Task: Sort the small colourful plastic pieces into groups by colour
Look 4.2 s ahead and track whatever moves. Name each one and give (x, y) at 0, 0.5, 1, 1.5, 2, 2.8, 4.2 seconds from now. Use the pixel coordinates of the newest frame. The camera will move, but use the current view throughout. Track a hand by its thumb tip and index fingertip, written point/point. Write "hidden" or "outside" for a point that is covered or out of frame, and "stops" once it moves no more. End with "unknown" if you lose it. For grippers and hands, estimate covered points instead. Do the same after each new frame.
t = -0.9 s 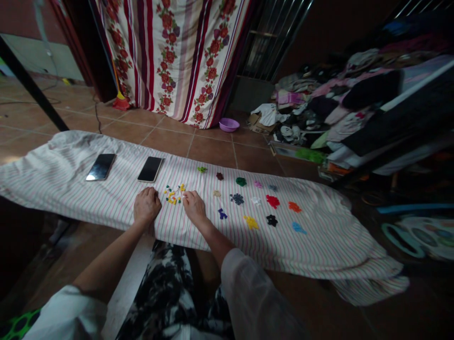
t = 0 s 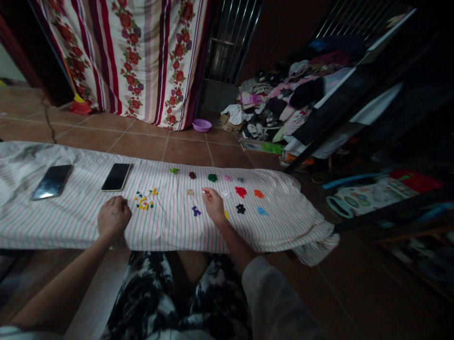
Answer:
small white plastic piece: (204, 192) (231, 191) (230, 191) hidden hidden hidden hidden
right hand: (206, 195)/(201, 191) (233, 193)/(229, 189) (233, 194)/(227, 190) (230, 190)/(224, 186) (193, 195)/(185, 194) (153, 201)/(145, 200) (192, 193)/(187, 189)

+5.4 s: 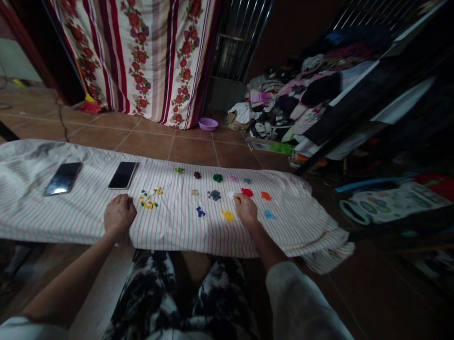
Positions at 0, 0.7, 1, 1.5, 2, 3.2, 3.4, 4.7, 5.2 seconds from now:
small white plastic piece: hidden hidden hidden hidden hidden (188, 195) (206, 194) (237, 195) (237, 194)
right hand: (238, 199)/(235, 198) (192, 197)/(186, 196) (165, 199)/(159, 193) (156, 196)/(153, 195) (157, 197)/(155, 197) (188, 198)/(188, 196) (207, 195)/(206, 194) (240, 197)/(237, 195) (241, 197)/(237, 196)

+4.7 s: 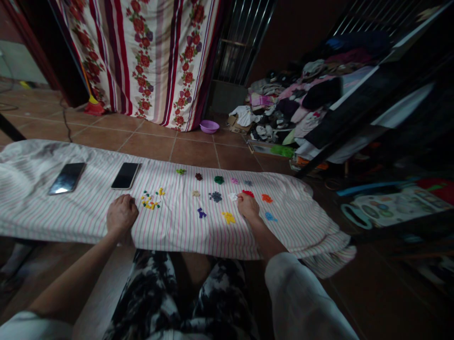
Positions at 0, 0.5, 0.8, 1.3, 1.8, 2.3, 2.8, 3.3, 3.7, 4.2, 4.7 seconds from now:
small white plastic piece: hidden hidden hidden hidden hidden hidden hidden hidden hidden (166, 196) (215, 188)
right hand: (241, 199)/(238, 197) (242, 199)/(238, 198) (243, 199)/(239, 197) (240, 200)/(234, 193) (241, 199)/(235, 194) (240, 198)/(235, 192) (231, 188)/(225, 182) (172, 198)/(167, 196) (161, 201)/(157, 200) (169, 198)/(165, 196) (217, 190)/(214, 187)

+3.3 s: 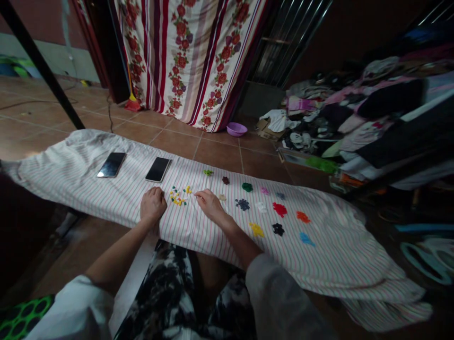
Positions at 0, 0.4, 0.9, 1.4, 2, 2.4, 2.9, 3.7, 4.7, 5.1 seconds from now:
small white plastic piece: hidden hidden (193, 196) (244, 195) (263, 210) (263, 211) hidden hidden hidden hidden
right hand: (199, 198)/(194, 196) (187, 200)/(184, 198) (196, 198)/(192, 195) (247, 199)/(243, 195) (266, 214)/(262, 210) (265, 214)/(262, 212) (264, 212)/(261, 211) (185, 195)/(179, 192) stops

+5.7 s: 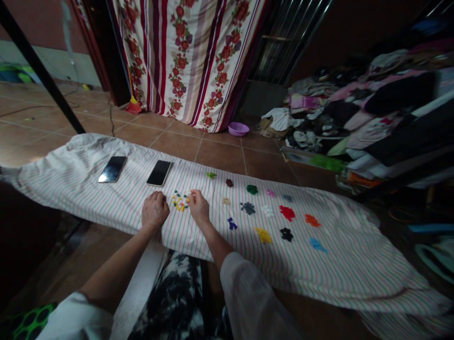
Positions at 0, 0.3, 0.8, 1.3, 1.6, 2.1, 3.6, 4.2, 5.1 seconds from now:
small white plastic piece: (189, 195) (188, 195) (191, 195) (220, 200) (263, 210) (274, 211) hidden hidden hidden
right hand: (190, 195)/(189, 192) (190, 195)/(189, 192) (192, 196)/(192, 193) (220, 200)/(220, 198) (264, 208)/(265, 206) (275, 212)/(272, 209) (272, 206)/(267, 202) (189, 202)/(183, 200) (177, 193)/(173, 191)

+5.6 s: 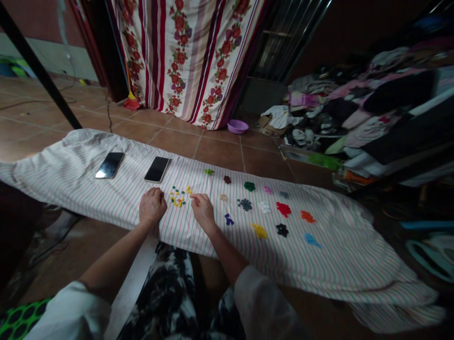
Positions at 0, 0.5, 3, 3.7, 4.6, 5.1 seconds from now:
small white plastic piece: (192, 198) (193, 199) (270, 210) hidden hidden hidden
right hand: (195, 201)/(189, 198) (195, 204)/(191, 197) (264, 219)/(267, 206) (267, 217)/(270, 205) (180, 204)/(174, 200) (178, 198)/(177, 196)

